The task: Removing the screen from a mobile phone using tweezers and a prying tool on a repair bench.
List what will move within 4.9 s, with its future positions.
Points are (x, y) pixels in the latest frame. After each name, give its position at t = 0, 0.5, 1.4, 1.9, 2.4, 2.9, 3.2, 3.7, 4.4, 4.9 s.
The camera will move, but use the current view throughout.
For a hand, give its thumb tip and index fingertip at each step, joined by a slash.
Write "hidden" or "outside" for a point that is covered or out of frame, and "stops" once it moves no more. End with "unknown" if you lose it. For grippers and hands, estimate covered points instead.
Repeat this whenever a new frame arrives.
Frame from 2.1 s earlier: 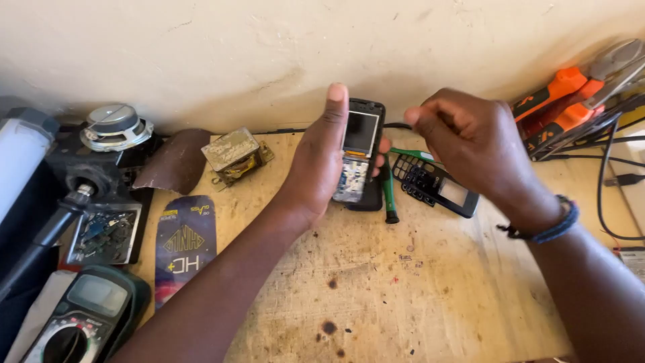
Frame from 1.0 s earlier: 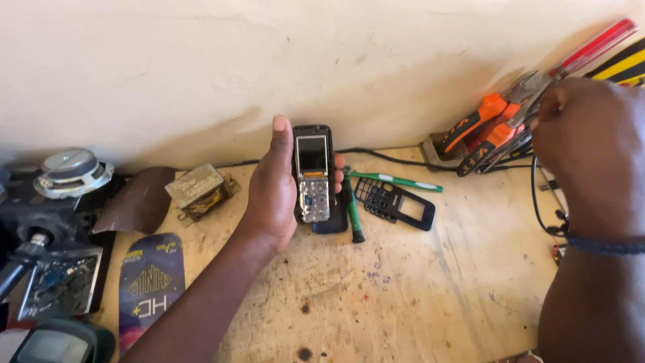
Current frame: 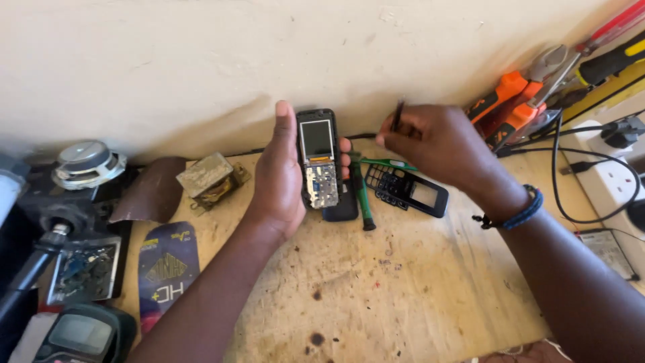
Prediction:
opened mobile phone: (319, 159) (325, 165) (329, 172) (327, 171) stops
metal tweezers: (397, 117) (417, 137) (408, 170) (407, 165) (407, 163) (406, 182) (405, 177) (400, 174) (404, 178) (404, 182)
left hand: (282, 113)/(332, 135) (291, 113)/(345, 145) (295, 116)/(346, 142) (290, 115)/(349, 154) (289, 115)/(344, 149) (288, 114)/(344, 150) (281, 113)/(348, 157) (278, 112)/(348, 159) (280, 113)/(341, 149) (280, 113)/(344, 151)
right hand: (380, 135)/(386, 144) (360, 161)/(378, 149) (353, 185)/(359, 174) (355, 185)/(361, 174) (358, 182)/(360, 172) (351, 205)/(354, 194) (357, 204)/(356, 192) (358, 200)/(354, 187) (357, 207)/(356, 196) (357, 210)/(355, 201)

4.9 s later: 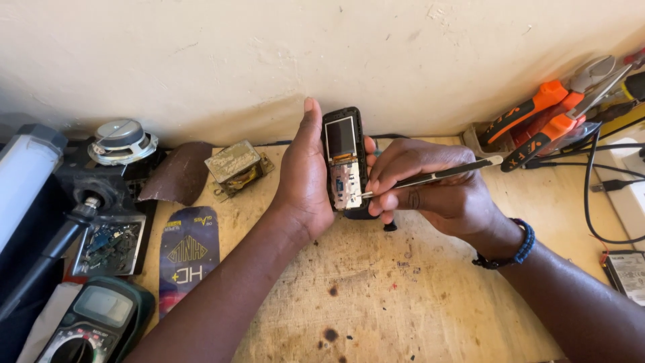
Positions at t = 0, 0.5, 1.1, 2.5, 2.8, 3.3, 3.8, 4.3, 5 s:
opened mobile phone: (345, 159) (351, 155) (356, 155) (357, 164) (349, 185) (337, 168) (336, 163) (336, 162) (344, 174)
metal tweezers: (433, 176) (462, 126) (452, 123) (457, 132) (443, 148) (446, 154) (422, 177) (420, 184) (431, 151)
left hand: (305, 99)/(368, 142) (305, 98)/(364, 118) (298, 98)/(377, 122) (352, 119)/(370, 146) (365, 146)/(375, 168) (348, 133)/(360, 159) (344, 130)/(350, 151) (345, 125)/(351, 152) (355, 137)/(365, 159)
right hand: (381, 203)/(380, 193) (412, 121)/(414, 124) (401, 121)/(402, 133) (400, 150)/(404, 131) (397, 148)/(387, 136) (386, 153)/(380, 149) (367, 177)/(368, 163) (367, 175)/(365, 166) (383, 153)/(380, 141)

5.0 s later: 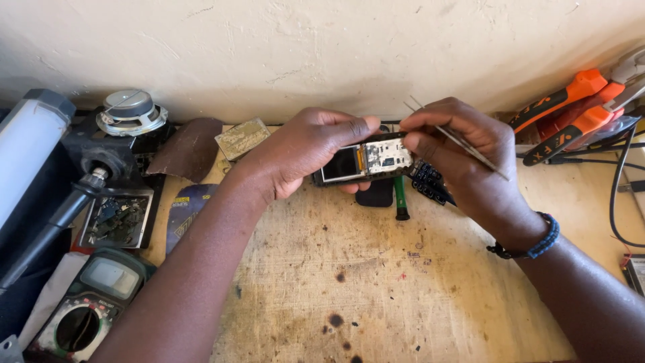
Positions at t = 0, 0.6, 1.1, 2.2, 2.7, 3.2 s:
opened mobile phone: (363, 160) (374, 147) (377, 127) (340, 147) (342, 150) (349, 155)
metal tweezers: (459, 140) (449, 148) (459, 143) (433, 139) (430, 142) (455, 114)
left hand: (378, 121)/(386, 146) (389, 139)/(383, 129) (388, 137)/(378, 110) (360, 90)/(319, 127) (342, 76)/(329, 115) (349, 82)/(336, 116)
right hand: (405, 140)/(403, 127) (396, 148)/(391, 139) (400, 143)/(394, 133) (467, 146)/(450, 132) (471, 143)/(454, 148) (473, 144)/(478, 131)

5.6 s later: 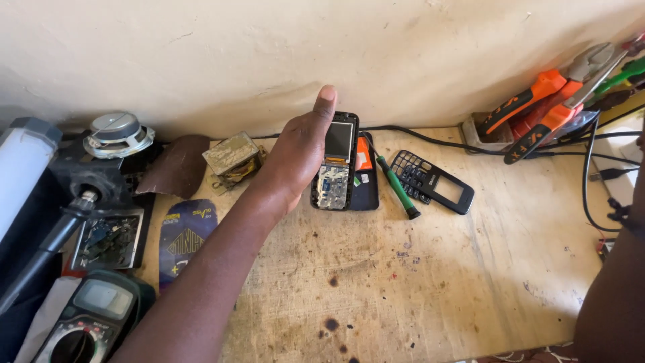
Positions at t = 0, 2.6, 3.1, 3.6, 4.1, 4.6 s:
metal tweezers: hidden hidden (412, 160) (421, 153) (426, 141) (421, 136)
black phone front cover: (432, 182) (432, 182) (429, 182) (425, 166) (418, 151) (415, 181)
left hand: (330, 92)/(317, 123) (327, 93)/(316, 128) (327, 96)/(345, 125) (326, 96)/(338, 112) (326, 97)/(332, 109) (327, 95)/(300, 135)
right hand: (548, 61)/(540, 77) (561, 103)/(554, 103) (394, 193)/(410, 144) (412, 184)/(423, 145) (428, 149)/(440, 159) (414, 155)/(433, 175)

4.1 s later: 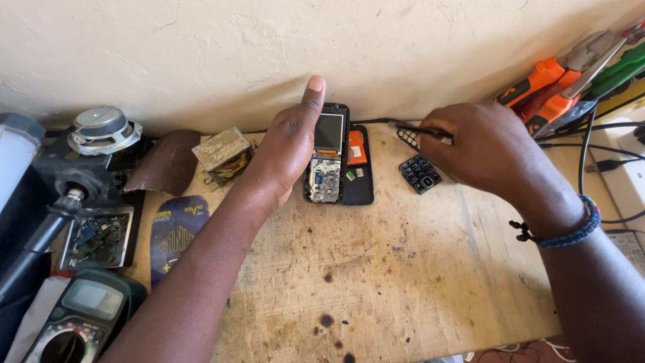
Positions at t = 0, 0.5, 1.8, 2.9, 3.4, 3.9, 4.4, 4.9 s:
metal tweezers: (421, 129) (416, 124) (425, 147) (392, 163) (382, 170) (385, 174) (413, 136) (414, 133)
black phone front cover: (413, 139) (409, 170) (393, 185) (393, 203) (391, 202) (387, 192) (424, 172) (421, 169)
rubber phone keypad: (419, 173) (419, 173) (421, 182) (374, 176) (374, 180) (378, 178) (409, 145) (407, 144)
left hand: (317, 83)/(326, 98) (318, 82)/(292, 124) (317, 82)/(293, 125) (318, 82)/(322, 109) (317, 81)/(298, 129) (318, 82)/(298, 127) (316, 82)/(321, 108) (318, 81)/(327, 123)
right hand: (423, 137)/(435, 148) (409, 143)/(428, 163) (418, 177)/(441, 179) (378, 200)/(404, 176) (370, 212)/(391, 168) (379, 211)/(394, 165) (396, 162)/(420, 138) (401, 154)/(418, 134)

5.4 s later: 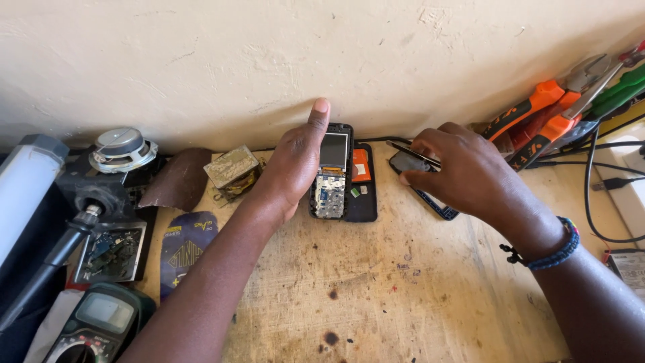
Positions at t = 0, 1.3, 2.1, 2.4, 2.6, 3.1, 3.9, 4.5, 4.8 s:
metal tweezers: (416, 154) (390, 203) (390, 202) (395, 178) (405, 130) (405, 146) (417, 162) (407, 168) (402, 168)
black phone front cover: (424, 187) hidden (413, 202) (413, 202) (413, 202) (413, 202) (413, 202) hidden hidden
left hand: (321, 104)/(318, 123) (320, 106)/(333, 116) (355, 131)/(351, 135) (329, 106)/(340, 143) (300, 100)/(340, 130) (283, 103)/(350, 148) (281, 102)/(351, 153) (281, 102)/(350, 151) (281, 103)/(347, 149)
right hand: (403, 176)/(414, 149) (388, 163)/(391, 176) (385, 203)/(397, 195) (394, 204)/(394, 169) (390, 159)/(392, 153) (388, 162)/(400, 147) (387, 165)/(386, 162) (373, 175)/(364, 171) (368, 173)/(358, 173)

